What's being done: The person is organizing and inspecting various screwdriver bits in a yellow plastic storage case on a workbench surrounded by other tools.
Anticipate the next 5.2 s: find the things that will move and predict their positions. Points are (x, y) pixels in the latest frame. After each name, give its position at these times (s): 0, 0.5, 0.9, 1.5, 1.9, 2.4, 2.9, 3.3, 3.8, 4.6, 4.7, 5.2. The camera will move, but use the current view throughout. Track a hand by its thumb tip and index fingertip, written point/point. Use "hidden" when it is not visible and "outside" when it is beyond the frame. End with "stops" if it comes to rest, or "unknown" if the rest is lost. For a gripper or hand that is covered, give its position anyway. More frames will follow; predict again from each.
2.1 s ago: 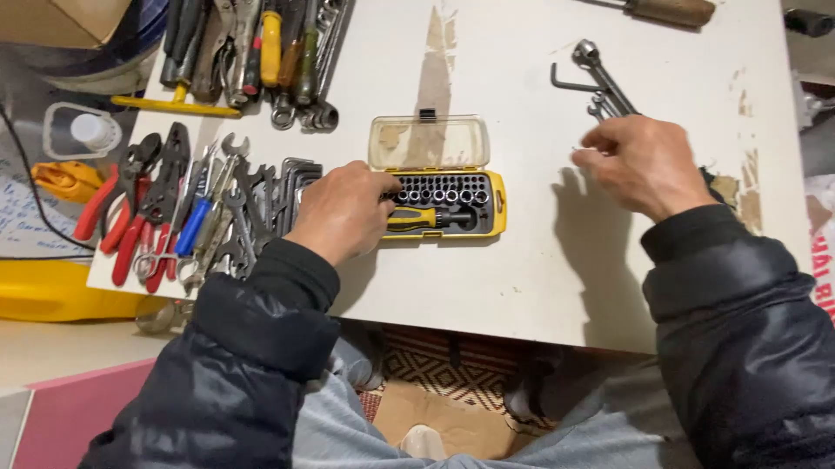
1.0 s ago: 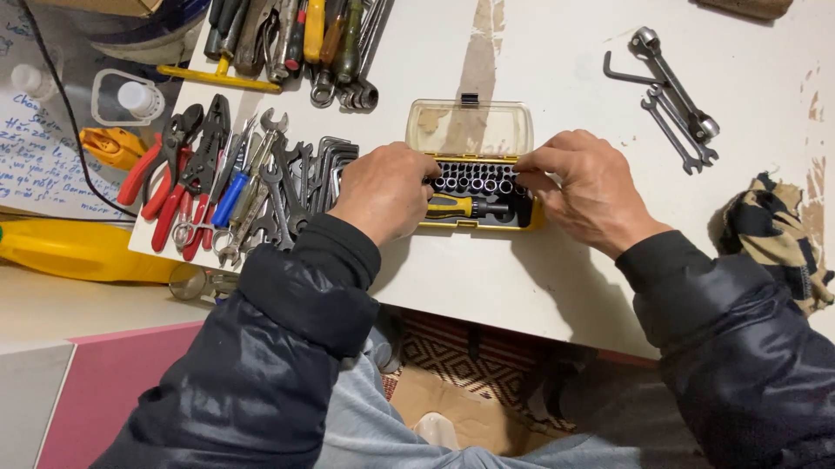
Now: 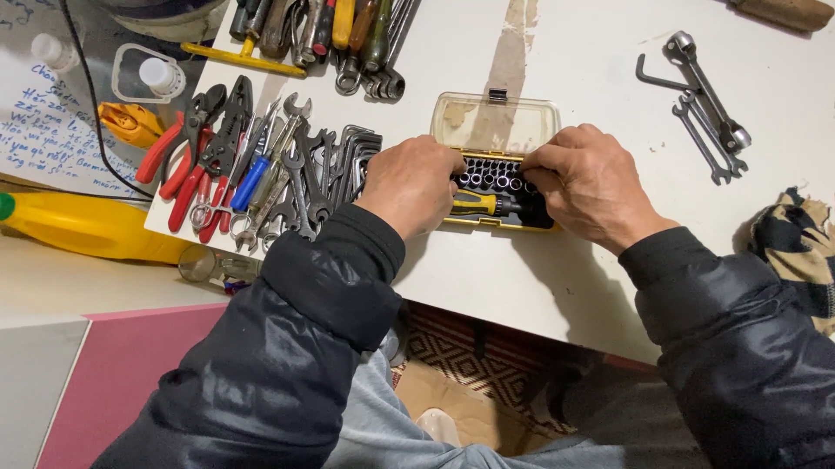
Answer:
left hand: (450, 179)/(455, 168) (464, 173)/(473, 170) (469, 165)/(476, 171) (476, 160)/(473, 171) (479, 154)/(477, 169) (493, 162)/(495, 169) (503, 163)/(500, 171) (503, 166)/(504, 171) (498, 163)/(490, 171) (498, 161)/(495, 169) stops
right hand: (536, 172)/(527, 169) (534, 176)/(525, 174) (549, 179)/(544, 168) (569, 183)/(562, 177) (554, 172)/(545, 171) (537, 175)/(526, 174) (523, 170)/(524, 172) (515, 173)/(527, 175) (518, 172)/(524, 174) (524, 168)/(525, 171) (526, 168)/(527, 172) (517, 166)/(528, 169)

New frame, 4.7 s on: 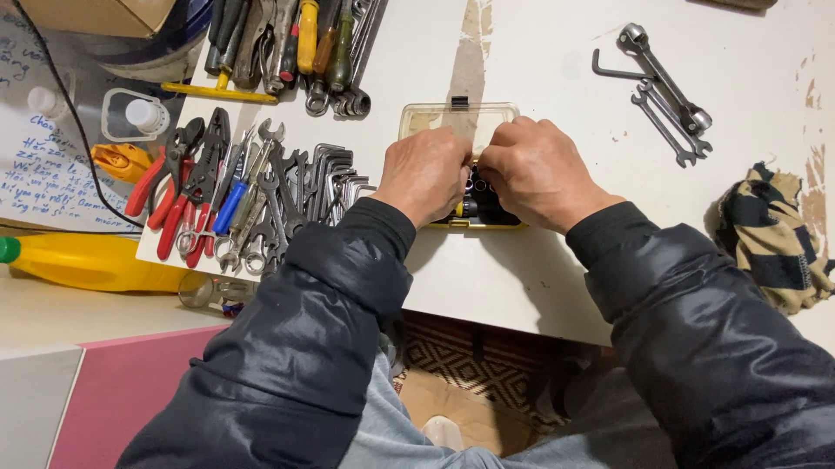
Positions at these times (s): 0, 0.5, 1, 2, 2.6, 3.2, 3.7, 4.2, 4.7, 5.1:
left hand: (460, 165)/(461, 172) (461, 168)/(463, 173) (463, 167)/(454, 173) (473, 162)/(471, 166) (480, 161)/(473, 172) (476, 165)/(472, 173) (475, 162)/(470, 166) (484, 161)/(473, 172) (487, 158)/(476, 171) (462, 164)/(456, 180)
right hand: (490, 169)/(491, 172) (481, 168)/(492, 169) (487, 171)/(489, 169) (512, 158)/(514, 157) (537, 174)/(536, 166) (543, 177)/(539, 166) (541, 176)/(538, 167) (535, 177)/(536, 169) (533, 175)/(533, 168) (515, 171)/(510, 167)

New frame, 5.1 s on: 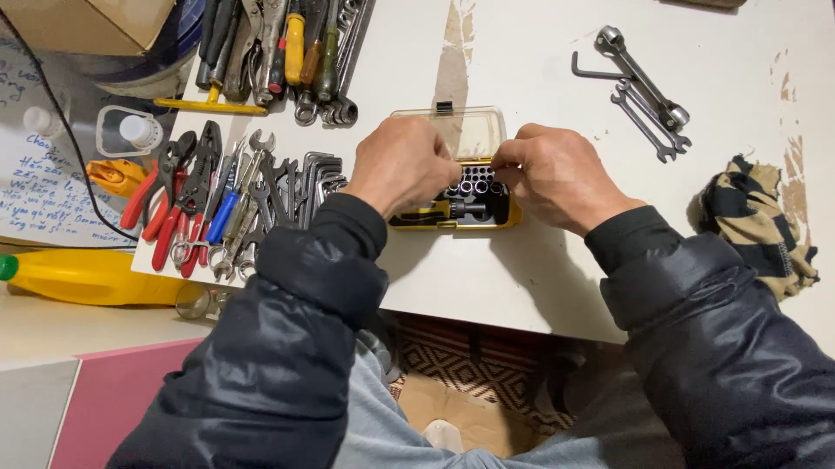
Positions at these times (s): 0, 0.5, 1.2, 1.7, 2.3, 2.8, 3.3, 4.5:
small dark metal screwdriver bit: hidden hidden hidden hidden (465, 155) (470, 151) (477, 155) (487, 155)
left hand: (445, 166)/(441, 181) (444, 234)/(444, 242) (476, 253)/(473, 262) (467, 255)/(470, 249) (450, 179)/(445, 143) (472, 156)/(474, 149) (483, 162)/(482, 148) (495, 167)/(498, 144)
right hand: (498, 171)/(493, 167) (484, 172)/(475, 169) (478, 169)/(474, 168) (479, 169)/(475, 169) (483, 147)/(479, 154) (485, 145)/(486, 149) (493, 157)/(492, 158) (501, 160)/(498, 160)

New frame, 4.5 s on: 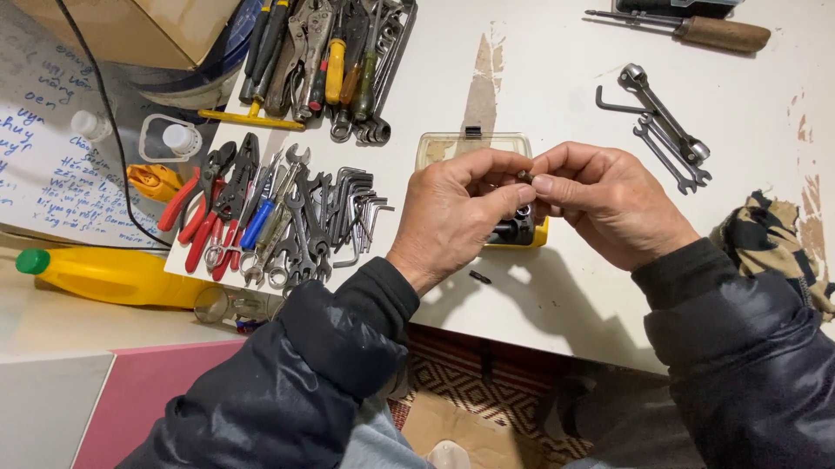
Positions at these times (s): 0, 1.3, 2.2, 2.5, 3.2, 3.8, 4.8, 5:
small dark metal screwdriver bit: (524, 177) (562, 193) (554, 232) stops
left hand: (533, 189)/(534, 167) (436, 186)/(440, 180) (436, 187)/(441, 191) (437, 181)/(440, 187) (433, 177)/(434, 181) (433, 182)/(431, 188) (476, 180)/(476, 198) (478, 178)/(484, 184)
right hand: (535, 183)/(532, 182) (573, 194)/(570, 194) (567, 231)/(559, 226) (537, 199)/(540, 197) (490, 189)/(482, 191) (486, 185)/(488, 191) (505, 177)/(500, 172) (503, 186)/(500, 172)

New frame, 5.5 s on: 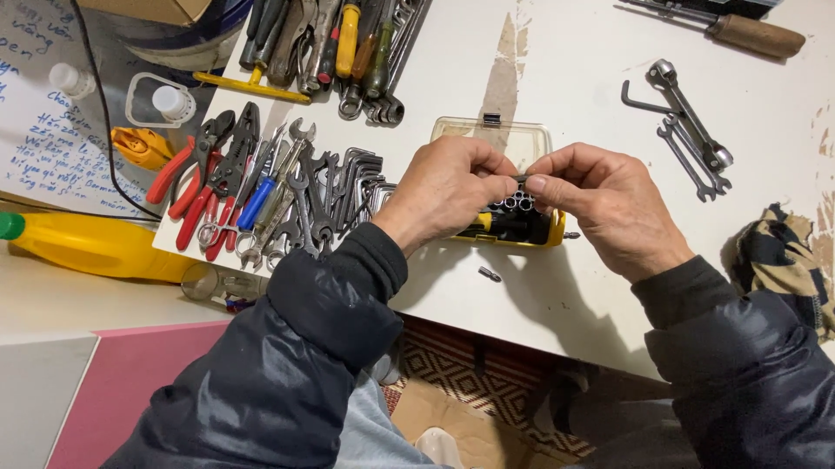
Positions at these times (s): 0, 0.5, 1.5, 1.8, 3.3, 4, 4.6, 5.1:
small dark metal screwdriver bit: (521, 177) (530, 179) (547, 166) (508, 148) (497, 152) (535, 150) (542, 157) (535, 160)
small dark metal screwdriver bit: hidden hidden hidden hidden hidden (529, 176) (547, 165) (536, 172)
left hand: (511, 183)/(516, 183) (528, 199)/(528, 180) (551, 165)/(543, 173) (502, 146)/(499, 148) (486, 153)/(488, 146) (528, 152)/(529, 148) (537, 154)/(530, 148) (527, 158)/(524, 149)
right hand: (529, 184)/(529, 180) (541, 185)/(539, 173) (555, 174)/(549, 170) (549, 172)/(548, 167) (499, 176)/(514, 185) (544, 174)/(542, 171) (554, 157)/(550, 154) (531, 171)/(531, 172)

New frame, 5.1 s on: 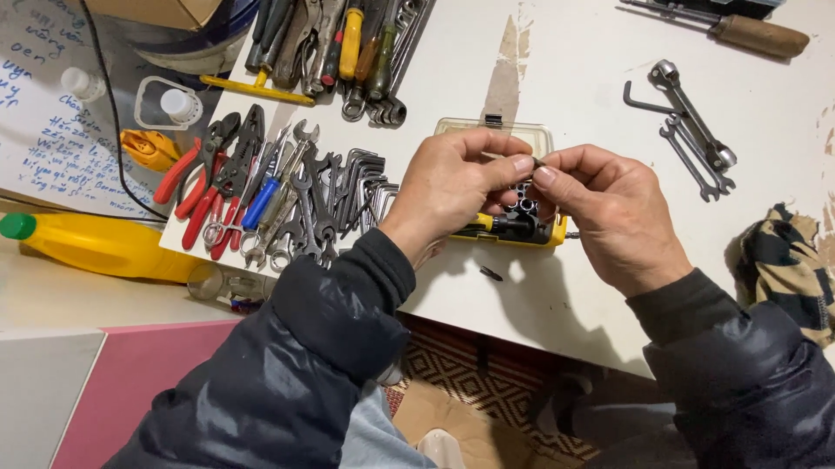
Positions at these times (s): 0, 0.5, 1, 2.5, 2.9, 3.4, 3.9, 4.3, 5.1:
small dark metal screwdriver bit: (491, 274) (491, 274) (491, 274) (488, 280) (509, 282) (524, 275) (544, 253) (556, 251) (567, 206)
small dark metal screwdriver bit: (535, 162) (477, 146) hidden hidden hidden hidden hidden hidden hidden
small dark metal screwdriver bit: (536, 173) (516, 188) (501, 188) hidden hidden hidden hidden hidden hidden
left hand: (527, 159)/(524, 150) (467, 141)/(466, 135) (476, 167)/(478, 169) (489, 179)/(487, 188) (489, 177)/(491, 187) (492, 179)/(495, 185) (526, 240)/(526, 244) (543, 250)/(537, 255) (494, 215)/(491, 207)
right hand: (531, 172)/(531, 173) (526, 180)/(525, 175) (512, 187)/(507, 182) (500, 282)/(497, 279) (514, 286)/(513, 286) (535, 276)/(532, 265) (552, 257)/(555, 234) (563, 248)/(567, 225) (575, 209)/(572, 204)

